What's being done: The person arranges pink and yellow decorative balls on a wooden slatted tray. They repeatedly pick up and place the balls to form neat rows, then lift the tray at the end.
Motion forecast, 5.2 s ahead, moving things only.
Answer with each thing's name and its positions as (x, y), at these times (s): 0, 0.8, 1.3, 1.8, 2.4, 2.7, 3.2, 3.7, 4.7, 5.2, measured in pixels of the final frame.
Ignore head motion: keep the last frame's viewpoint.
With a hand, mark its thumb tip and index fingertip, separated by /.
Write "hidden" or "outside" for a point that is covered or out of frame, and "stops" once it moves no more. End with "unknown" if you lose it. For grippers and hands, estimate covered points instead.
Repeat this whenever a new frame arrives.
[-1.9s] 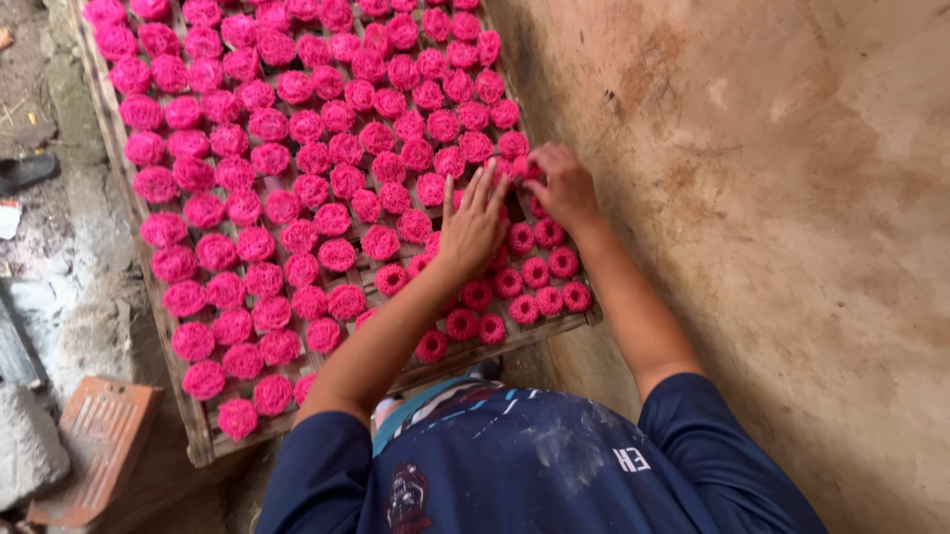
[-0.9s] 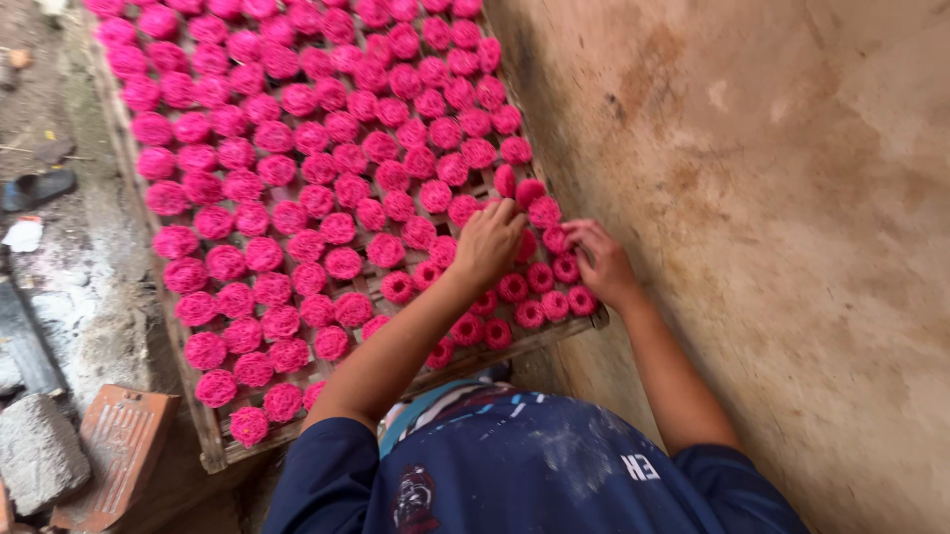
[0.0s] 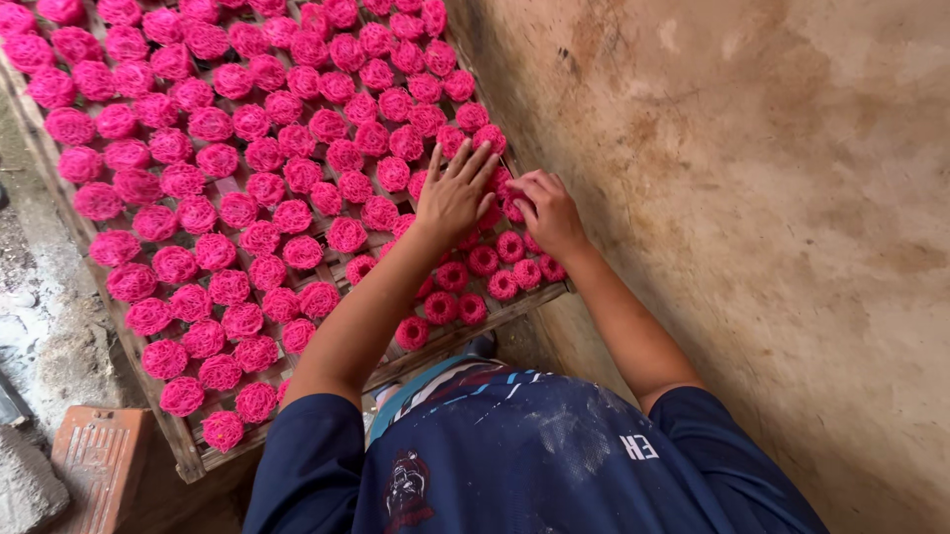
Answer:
pink woven ball: hidden hidden hidden (463, 235) (463, 235) (463, 235) (463, 235) (463, 235) (461, 235) (434, 233)
left hand: (494, 193)/(495, 150) (481, 281)/(484, 247) (483, 273)/(473, 250) (508, 312)/(503, 287) (519, 297)/(508, 285) (514, 303)/(517, 280) (513, 328)/(511, 263) (520, 324)/(529, 267) (387, 269)/(374, 245) (399, 269)/(385, 247)
right hand: (519, 198)/(514, 181) (514, 256)/(516, 230) (517, 263)/(523, 247) (540, 279)/(539, 262) (560, 272)/(570, 252) (558, 270)/(565, 249) (554, 280)/(550, 245) (561, 275)/(545, 250) (475, 253)/(474, 240) (460, 249)/(467, 229)

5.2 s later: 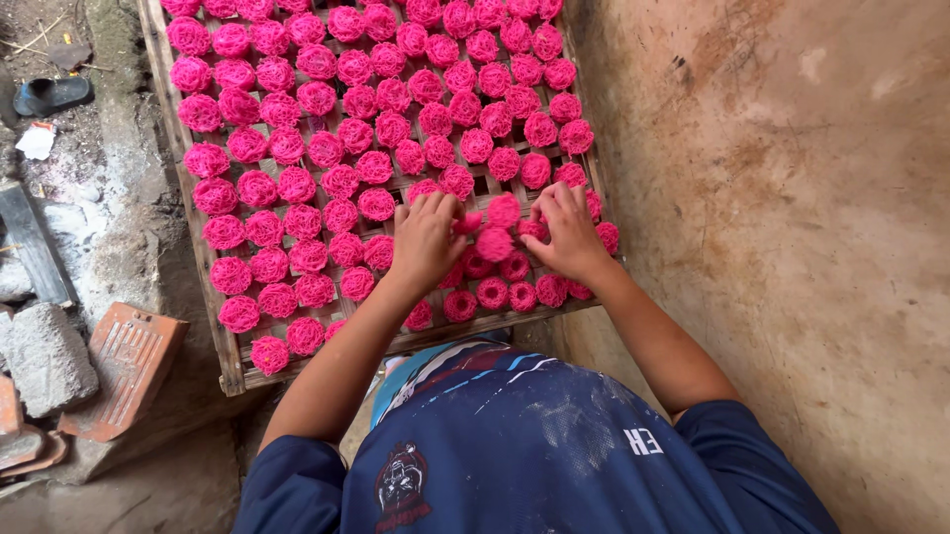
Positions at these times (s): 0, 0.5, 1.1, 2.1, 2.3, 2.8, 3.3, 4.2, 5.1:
left hand: (463, 239)/(455, 214) (477, 248)/(467, 222) (488, 250)/(492, 216) (431, 238)/(434, 212) (423, 233)/(424, 222) (481, 269)/(480, 241) (485, 274)/(480, 260) (469, 316)/(464, 295) (491, 320)/(489, 295)
right hand: (526, 232)/(538, 214) (500, 205)/(481, 193) (519, 212)/(526, 199) (495, 240)/(502, 213) (490, 237)/(491, 211) (511, 270)/(517, 245) (524, 284)/(522, 269) (531, 290)/(520, 271) (512, 292)/(503, 275)

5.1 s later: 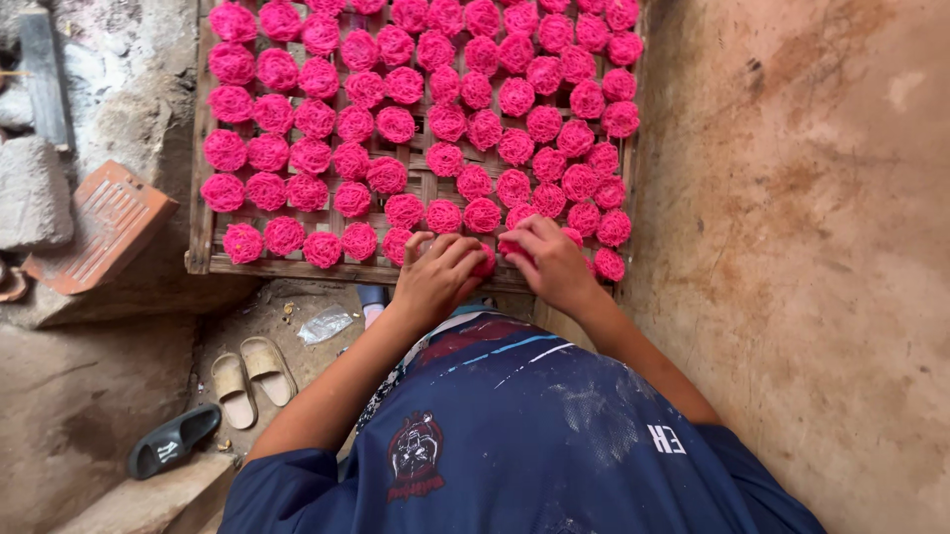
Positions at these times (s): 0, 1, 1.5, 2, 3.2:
left hand: (477, 280)/(482, 254) (494, 269)/(480, 200) (182, 280)/(164, 233) outside outside
right hand: (506, 258)/(503, 237) (489, 209)/(489, 183) (413, 112)/(441, 53) (339, 52)/(389, 2) outside

